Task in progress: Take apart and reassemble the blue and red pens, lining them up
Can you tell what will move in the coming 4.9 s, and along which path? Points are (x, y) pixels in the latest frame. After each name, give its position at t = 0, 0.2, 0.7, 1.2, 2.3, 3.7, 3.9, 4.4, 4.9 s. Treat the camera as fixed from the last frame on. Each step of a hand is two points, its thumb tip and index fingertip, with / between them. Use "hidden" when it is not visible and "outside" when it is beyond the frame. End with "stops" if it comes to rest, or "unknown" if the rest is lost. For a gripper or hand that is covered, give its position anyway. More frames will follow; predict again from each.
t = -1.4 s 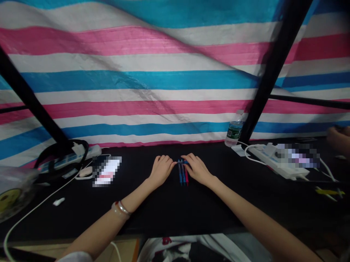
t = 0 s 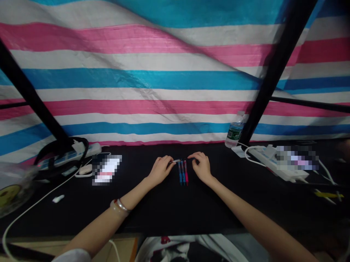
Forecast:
blue pen with clear barrel: (178, 161) (178, 156) (164, 158) (164, 158) (172, 158) (177, 162) stops
left hand: (175, 163)/(174, 163) (172, 159)/(172, 161) (165, 153)/(167, 159) (166, 153)/(167, 159) (172, 160)/(170, 161) (174, 164)/(173, 166) stops
right hand: (195, 160)/(188, 159) (195, 158)/(190, 156) (195, 155)/(197, 153) (197, 153)/(195, 154) (193, 156)/(192, 158) (187, 160)/(187, 162) (188, 158)/(189, 166) (190, 157)/(191, 163) (189, 156)/(195, 169)

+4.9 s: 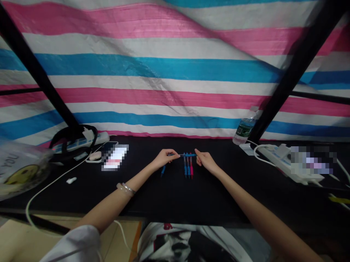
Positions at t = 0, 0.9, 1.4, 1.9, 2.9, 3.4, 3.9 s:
blue pen with clear barrel: (184, 155) (183, 155) (184, 153) (184, 154) (186, 154) (181, 163) (163, 162)
left hand: (180, 156)/(179, 157) (181, 157)/(178, 157) (181, 156)/(179, 157) (180, 157)/(178, 157) (182, 157)/(179, 158) (179, 152)/(178, 153) (167, 140)/(169, 146)
right hand: (195, 149)/(201, 163) (195, 149)/(202, 161) (196, 152)/(199, 156) (195, 152)/(200, 158) (195, 151)/(202, 161) (193, 151)/(195, 162) (191, 155)/(195, 163)

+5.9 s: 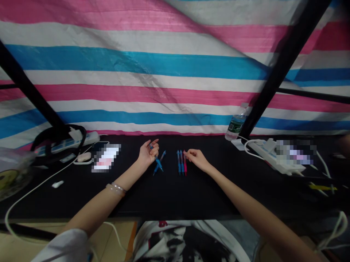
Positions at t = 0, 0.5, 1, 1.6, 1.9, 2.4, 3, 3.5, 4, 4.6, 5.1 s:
blue pen with clear barrel: (156, 159) (165, 160) (170, 160) (174, 153) (174, 161) (175, 162) stops
blue pen with clear barrel: (160, 161) (160, 161) (160, 161) (160, 161) (160, 161) (160, 161) (160, 161) (160, 161) (160, 161) (162, 155) (166, 146)
left hand: (152, 142)/(157, 140) (161, 142)/(165, 142) (165, 149)/(167, 144) (175, 159)/(181, 156) (174, 161)/(178, 162) (175, 163)/(180, 162) (175, 164)/(181, 161) (171, 161)/(179, 154) (165, 154)/(159, 145) (163, 154)/(159, 152) (164, 147)/(161, 148)
right hand: (184, 153)/(188, 160) (167, 182)/(176, 177) (174, 167)/(179, 170) (178, 161)/(182, 168) (183, 154)/(184, 162) (185, 155)/(184, 153) (184, 157)/(184, 153) (184, 155)/(184, 151) stops

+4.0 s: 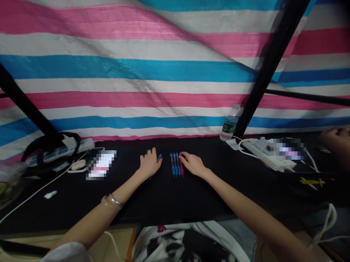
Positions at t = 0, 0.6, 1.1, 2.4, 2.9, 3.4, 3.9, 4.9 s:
blue pen with clear barrel: (159, 158) (156, 159) (159, 150) (170, 156) (170, 153) (170, 148) (170, 151) (167, 153)
left hand: (161, 158)/(155, 148) (159, 158)/(156, 156) (161, 151)/(157, 152) (167, 153)/(167, 155) (166, 152)/(166, 154) (161, 149)/(164, 150) (161, 148)/(161, 158) (161, 147)/(158, 159)

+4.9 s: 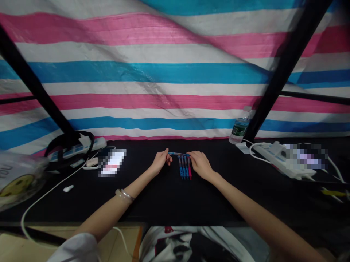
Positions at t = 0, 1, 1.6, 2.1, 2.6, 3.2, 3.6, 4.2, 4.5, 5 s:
blue pen with clear barrel: (179, 154) (179, 151) (167, 146) (168, 147) (173, 147) (180, 151) (183, 152) stops
left hand: (170, 148)/(167, 159) (172, 151)/(173, 157) (161, 148)/(162, 154) (164, 148)/(163, 154) (169, 149)/(169, 154) (173, 149)/(169, 159) (173, 150)/(168, 158) (175, 151)/(171, 160) (175, 152)/(173, 159) (174, 152)/(174, 157)
right hand: (192, 158)/(186, 154) (202, 153)/(198, 149) (197, 150)/(199, 148) (197, 152)/(195, 149) (202, 149)/(204, 148) (206, 149)/(206, 148) (206, 149)/(206, 149) (203, 151)/(200, 149) stops

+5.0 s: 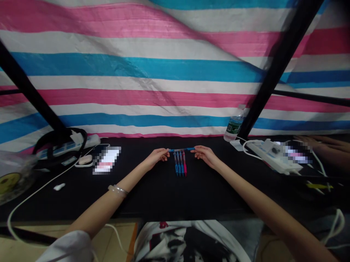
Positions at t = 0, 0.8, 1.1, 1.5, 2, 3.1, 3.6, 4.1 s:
left hand: (169, 149)/(169, 155) (169, 149)/(168, 155) (170, 150)/(169, 155) (170, 150)/(169, 156) (169, 149)/(168, 155) (169, 149)/(168, 155) (171, 153)/(172, 153) (173, 156)/(174, 156)
right hand: (196, 149)/(195, 148) (194, 149)/(194, 152) (194, 148)/(195, 154) (195, 146)/(199, 156) (195, 148)/(197, 154) (193, 148)/(201, 160) (197, 146)/(204, 158) (198, 146)/(207, 158)

